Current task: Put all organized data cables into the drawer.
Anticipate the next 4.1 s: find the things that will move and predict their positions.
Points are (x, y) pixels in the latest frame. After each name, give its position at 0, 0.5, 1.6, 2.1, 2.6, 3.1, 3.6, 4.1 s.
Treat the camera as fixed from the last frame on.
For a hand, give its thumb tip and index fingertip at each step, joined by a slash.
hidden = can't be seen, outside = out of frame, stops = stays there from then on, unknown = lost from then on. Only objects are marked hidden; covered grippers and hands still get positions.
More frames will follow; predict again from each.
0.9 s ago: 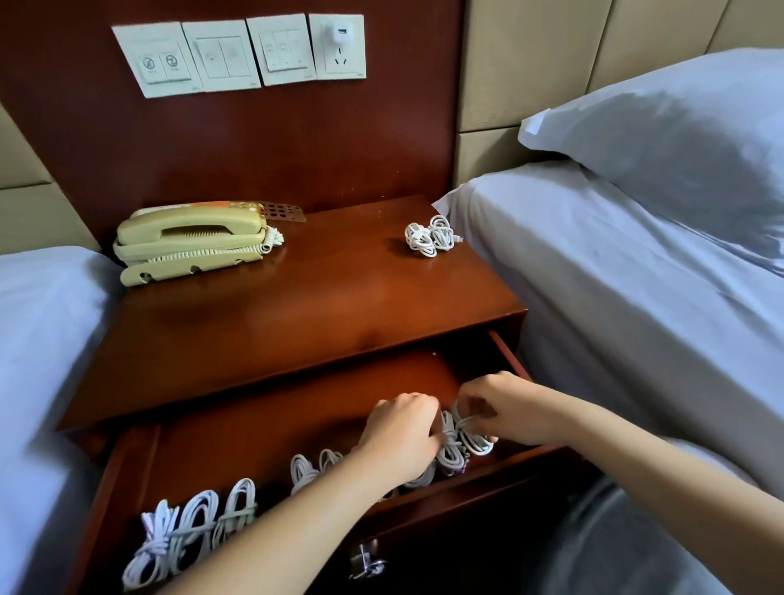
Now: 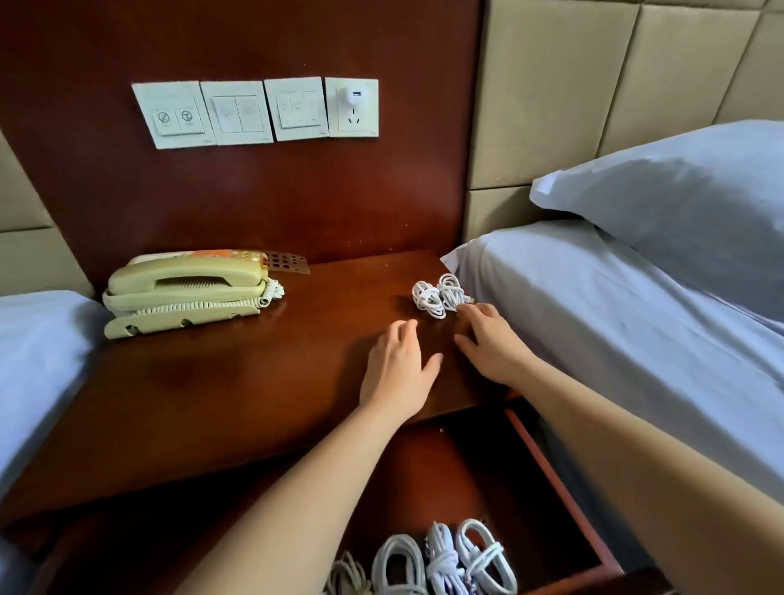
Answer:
coiled white data cable: (428, 298) (427, 296) (502, 500) (512, 551) (503, 539) (492, 525) hidden hidden
coiled white data cable: (453, 292) (443, 288) (533, 474) (544, 533) (533, 528) (521, 522) hidden hidden
wooden nightstand drawer: (392, 528) (392, 528) (392, 528) (392, 528) (392, 528) (340, 556) (326, 469) (321, 477)
left hand: (436, 346)/(414, 315) (429, 295)/(421, 284) (501, 460)/(483, 478) (508, 506)/(485, 495) (430, 552)/(430, 532) outside/(256, 497) (286, 454)/(260, 394) (275, 333)/(264, 358)
right hand: (455, 336)/(454, 306) (450, 292)/(446, 281) (507, 457)/(537, 465) (519, 497)/(542, 503) (457, 514)/(455, 484) outside/(350, 480) (333, 440)/(346, 381) (333, 322)/(349, 334)

